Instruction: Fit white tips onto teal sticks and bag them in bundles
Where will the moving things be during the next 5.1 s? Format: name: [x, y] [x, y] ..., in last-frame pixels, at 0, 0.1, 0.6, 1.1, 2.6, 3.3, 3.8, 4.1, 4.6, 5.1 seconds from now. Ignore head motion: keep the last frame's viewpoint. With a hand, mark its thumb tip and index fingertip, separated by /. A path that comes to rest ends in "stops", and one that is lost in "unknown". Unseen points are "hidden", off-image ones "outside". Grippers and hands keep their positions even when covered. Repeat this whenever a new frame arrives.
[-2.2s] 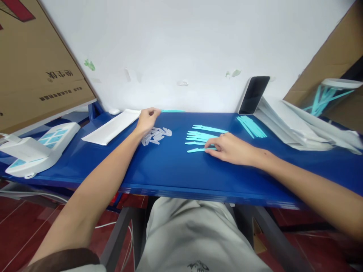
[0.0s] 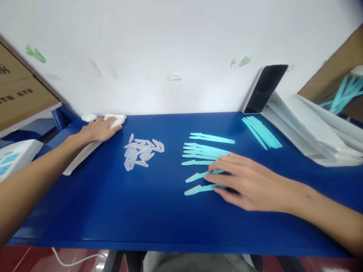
teal stick: [211, 174] [210, 171] [207, 172] [208, 171] [206, 166] [208, 169] [207, 166] [208, 168] [207, 170] [203, 178]
white translucent tip: hidden hidden hidden hidden [175, 159] [174, 151] [182, 159] [183, 163] [185, 167] [192, 174]
left hand: [124, 125]/[117, 116] [124, 125]/[116, 116] [158, 147]/[165, 147] [155, 132]/[156, 134] [173, 160]/[181, 153] [174, 153]/[174, 152] [183, 165]/[179, 162] [184, 170]/[179, 170] [186, 166]/[178, 172] [198, 175]/[188, 183]
right hand: [216, 187]/[205, 181] [214, 186]/[204, 179] [216, 177]/[205, 175] [219, 172]/[215, 178] [211, 166]/[204, 164] [209, 170]/[205, 166] [213, 162]/[208, 158] [213, 167]/[206, 163] [213, 169]/[204, 164] [207, 177]/[200, 170]

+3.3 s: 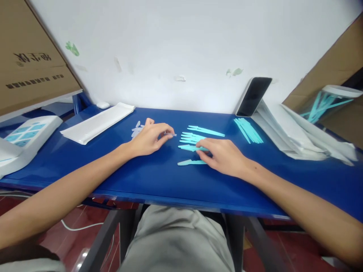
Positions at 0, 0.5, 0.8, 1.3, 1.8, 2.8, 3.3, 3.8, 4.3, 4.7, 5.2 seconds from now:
teal stick: [199, 150] [198, 147] [198, 146] [197, 145] [193, 151] [192, 155] [194, 156] [199, 158] stops
white translucent tip: [173, 135] [178, 141] [179, 144] [181, 144] [185, 149] [179, 156] [182, 157] stops
white translucent tip: hidden hidden hidden hidden hidden [166, 132] [166, 132] [169, 135] [171, 133] [175, 133] [175, 132]
left hand: [173, 135]/[173, 136] [179, 143]/[176, 143] [179, 146]/[175, 149] [181, 142]/[174, 148] [189, 149]/[181, 157] [158, 125]/[153, 132] [165, 135]/[168, 133] [167, 135]/[168, 136] [169, 134]/[169, 135] [173, 135]/[176, 135] [176, 133]/[174, 134]
right hand: [199, 151]/[197, 149] [203, 144]/[200, 143] [203, 146]/[198, 145] [202, 147]/[196, 146] [197, 153]/[192, 150] [199, 156]/[192, 156] [201, 158]/[195, 160] [198, 161]/[196, 160] [199, 152]/[197, 154] [207, 150]/[204, 154] [207, 146]/[204, 148]

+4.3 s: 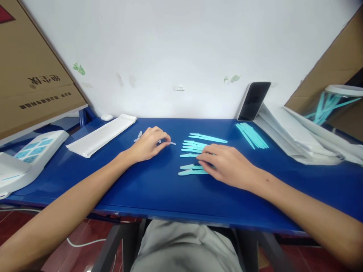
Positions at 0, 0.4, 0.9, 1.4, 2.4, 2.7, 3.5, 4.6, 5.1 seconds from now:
teal stick: [197, 156] [201, 156] [203, 153] [201, 154] [201, 150] [200, 151] [204, 158] [203, 161] [201, 161]
white translucent tip: [172, 144] [176, 144] [175, 143] [180, 145] [183, 148] [183, 149] [188, 155] [188, 159] [187, 160]
left hand: [170, 143]/[170, 144] [174, 145]/[177, 144] [177, 143]/[175, 143] [178, 145]/[180, 142] [181, 149]/[181, 149] [181, 150]/[181, 150] [165, 133]/[155, 146] [160, 139]/[162, 140] [162, 139]/[162, 141]
right hand: [201, 161]/[199, 163] [210, 158]/[207, 162] [210, 154]/[207, 157] [203, 155]/[202, 157] [205, 152]/[203, 154] [206, 153]/[205, 155] [208, 158]/[201, 157] [204, 159]/[200, 161] [202, 161]/[198, 164]

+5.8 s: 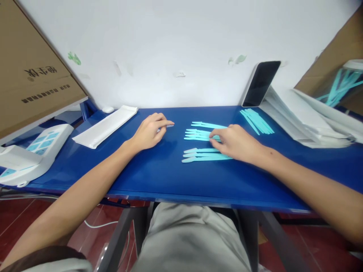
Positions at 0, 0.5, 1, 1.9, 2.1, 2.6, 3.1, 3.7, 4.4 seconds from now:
teal stick: [206, 139] [206, 139] [207, 134] [205, 133] [204, 133] [203, 136] [200, 141] [205, 141] [206, 147]
white translucent tip: [170, 125] [168, 130] [166, 134] [181, 131] [182, 131] [184, 135] [190, 140] [191, 143] [189, 147]
left hand: [165, 126]/[174, 126] [168, 131]/[175, 132] [167, 134]/[167, 128] [179, 133]/[181, 129] [179, 133]/[177, 134] [183, 137]/[174, 145] [189, 140]/[180, 149] [156, 119]/[151, 129] [160, 131]/[164, 130]
right hand: [212, 140]/[210, 141] [211, 139]/[207, 137] [211, 134]/[210, 137] [209, 138]/[205, 136] [209, 137]/[205, 136] [212, 140]/[204, 138] [211, 143]/[204, 144] [212, 144]/[201, 138] [210, 140]/[207, 137]

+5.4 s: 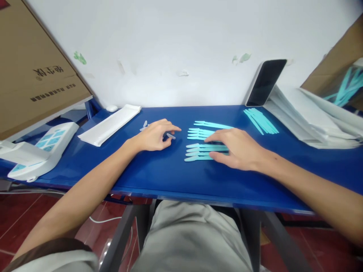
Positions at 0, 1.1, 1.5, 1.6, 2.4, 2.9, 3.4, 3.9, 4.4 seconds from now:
white translucent tip: [171, 136] [177, 135] [180, 132] [181, 132] [185, 135] [186, 134] [187, 134] [188, 133] [195, 136]
left hand: [170, 138]/[181, 131] [175, 137]/[177, 138] [179, 134]/[180, 134] [179, 134]/[180, 133] [181, 136]/[183, 136] [183, 135]/[185, 135] [182, 136]/[185, 136] [183, 133]/[186, 134] [193, 138]/[194, 137]
right hand: [208, 149]/[205, 141] [218, 139]/[207, 139] [213, 138]/[206, 136] [213, 139]/[205, 138] [211, 138]/[207, 137] [210, 137]/[206, 137] [211, 137]/[207, 138] [213, 136]/[211, 140] [207, 139]/[201, 139]

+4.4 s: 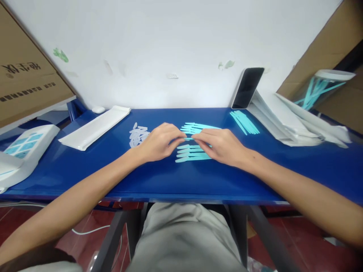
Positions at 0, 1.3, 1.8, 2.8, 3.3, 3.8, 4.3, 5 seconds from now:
teal stick: [193, 138] [197, 144] stops
teal stick: hidden [199, 135] [201, 135] [197, 137] [197, 137] [196, 141] [198, 138] [192, 145]
white translucent tip: [186, 138] [182, 145] stops
white translucent tip: hidden hidden hidden [170, 130] [176, 137] [177, 140] [181, 136] [184, 144]
left hand: [184, 140]/[185, 139] [152, 132]/[144, 136] [155, 119]/[146, 127] [170, 134]/[166, 136] [175, 136]/[164, 146] [177, 139]/[163, 149] [180, 136]/[170, 148] [184, 145]/[172, 152]
right hand: [197, 141]/[192, 141] [207, 138]/[197, 136] [209, 138]/[201, 138] [201, 138]/[198, 138] [199, 138]/[196, 139] [199, 141]/[195, 142] [198, 141]/[198, 139] [193, 150]/[190, 146]

